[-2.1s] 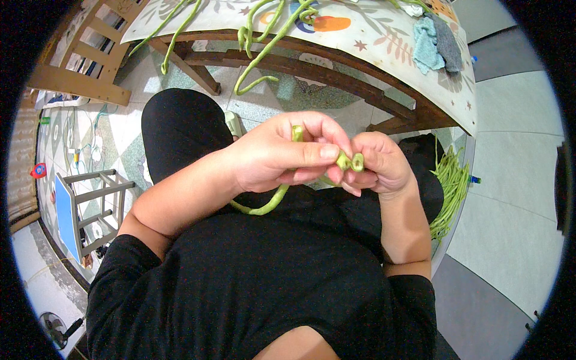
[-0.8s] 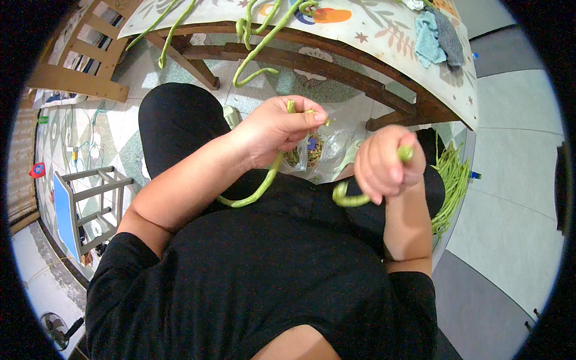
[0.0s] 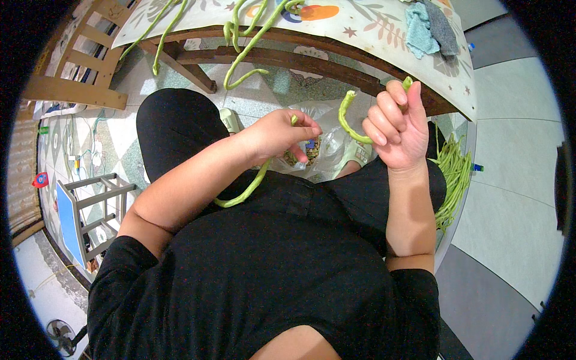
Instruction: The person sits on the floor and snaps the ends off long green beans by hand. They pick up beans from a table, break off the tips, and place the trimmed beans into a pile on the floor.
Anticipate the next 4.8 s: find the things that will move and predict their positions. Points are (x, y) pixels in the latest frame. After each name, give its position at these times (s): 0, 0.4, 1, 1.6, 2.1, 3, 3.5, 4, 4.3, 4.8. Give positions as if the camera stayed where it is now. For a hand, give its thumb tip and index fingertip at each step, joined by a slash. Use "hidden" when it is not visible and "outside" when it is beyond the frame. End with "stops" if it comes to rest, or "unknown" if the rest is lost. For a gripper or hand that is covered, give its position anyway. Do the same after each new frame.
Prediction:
long green bean section: (253, 185) (256, 187) (250, 185) (267, 178) (270, 174) (251, 165) (265, 146) (290, 112) (410, 85) (516, 186)
short curved green bean section: (362, 139) (346, 126) (334, 101) (318, 99) (333, 104) (428, 77) (421, 85) (317, 123) (417, 106) (511, 189)
left hand: (319, 134)/(319, 133) (326, 129)/(326, 130) (301, 109)/(300, 92) (279, 80)/(291, 92) (283, 74)/(295, 88) (307, 138)/(307, 126) (301, 133)/(303, 140) (220, 16)/(249, 16) (255, 39)/(296, 38) (302, 104)/(317, 104)
right hand: (419, 83)/(406, 104) (390, 81)/(375, 98) (351, 119)/(360, 110) (351, 103)/(341, 101) (326, 116)/(331, 105) (424, 87)/(406, 79) (404, 92)/(396, 87) (315, 137)/(299, 137) (428, 127)/(395, 108) (503, 190)/(500, 187)

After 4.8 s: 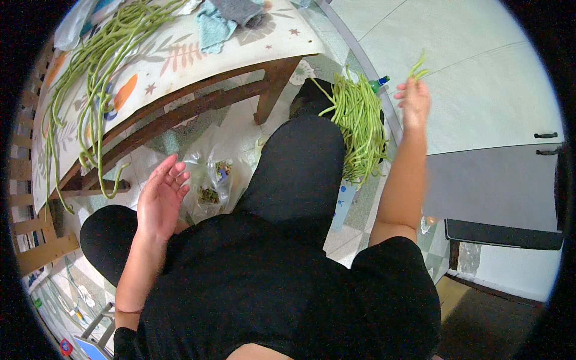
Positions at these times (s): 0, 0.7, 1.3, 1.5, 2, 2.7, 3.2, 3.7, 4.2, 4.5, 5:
long green bean: (80, 126) (80, 126) (80, 126) (91, 105) (94, 109) (179, 80) (243, 87) (195, 102) (187, 109) (185, 89) (427, 80)
left hand: (160, 170)/(175, 158) (191, 176)/(199, 171) (174, 158)/(170, 150) (105, 116)/(103, 111) (76, 105)/(72, 108) (158, 161)/(185, 152) (187, 220)/(190, 214) (147, 175)/(151, 146) (80, 185)/(82, 175) (79, 175)/(91, 156) (161, 173)/(174, 169)
right hand: (407, 83)/(403, 82) (354, 116)/(357, 118) (343, 107)/(347, 111) (337, 76)/(336, 80) (167, 102)/(165, 112) (186, 61)/(175, 74) (225, 35)/(206, 41) (201, 91)/(190, 107) (213, 96)/(209, 99) (286, 60)/(276, 65) (427, 84)/(420, 80)

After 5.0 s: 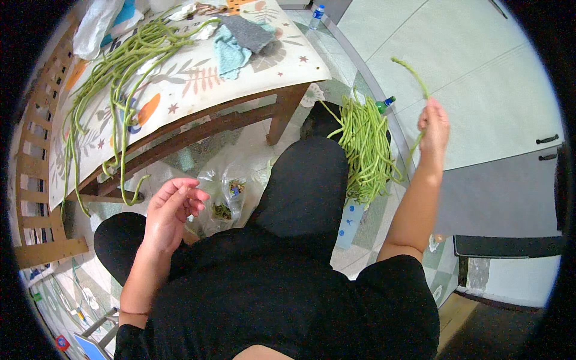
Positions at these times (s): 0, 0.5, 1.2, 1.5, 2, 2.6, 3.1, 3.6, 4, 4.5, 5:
long green bean: (427, 99) (384, 141) hidden hidden hidden hidden hidden hidden hidden hidden hidden
long green bean with hooked end: (125, 121) (125, 121) (125, 121) (129, 141) (132, 147) (128, 149) (189, 139) (202, 111) (186, 157) (278, 69) (385, 150)
left hand: (182, 185)/(194, 183) (194, 186)/(202, 184) (108, 185)/(115, 176) (138, 195)/(147, 189) (140, 195)/(150, 192) (135, 182)/(146, 179) (225, 225)/(224, 224) (207, 208)/(205, 199) (112, 177)/(113, 155) (131, 190)/(134, 172) (181, 188)/(188, 185)
right hand: (427, 103)/(421, 99) (375, 145)/(379, 135) (337, 96)/(334, 93) (208, 137)/(202, 141) (176, 187)/(187, 189) (199, 200)/(198, 198) (189, 136)/(176, 142) (204, 130)/(193, 134) (209, 163)/(199, 165) (318, 85)/(304, 82) (389, 139)/(389, 133)

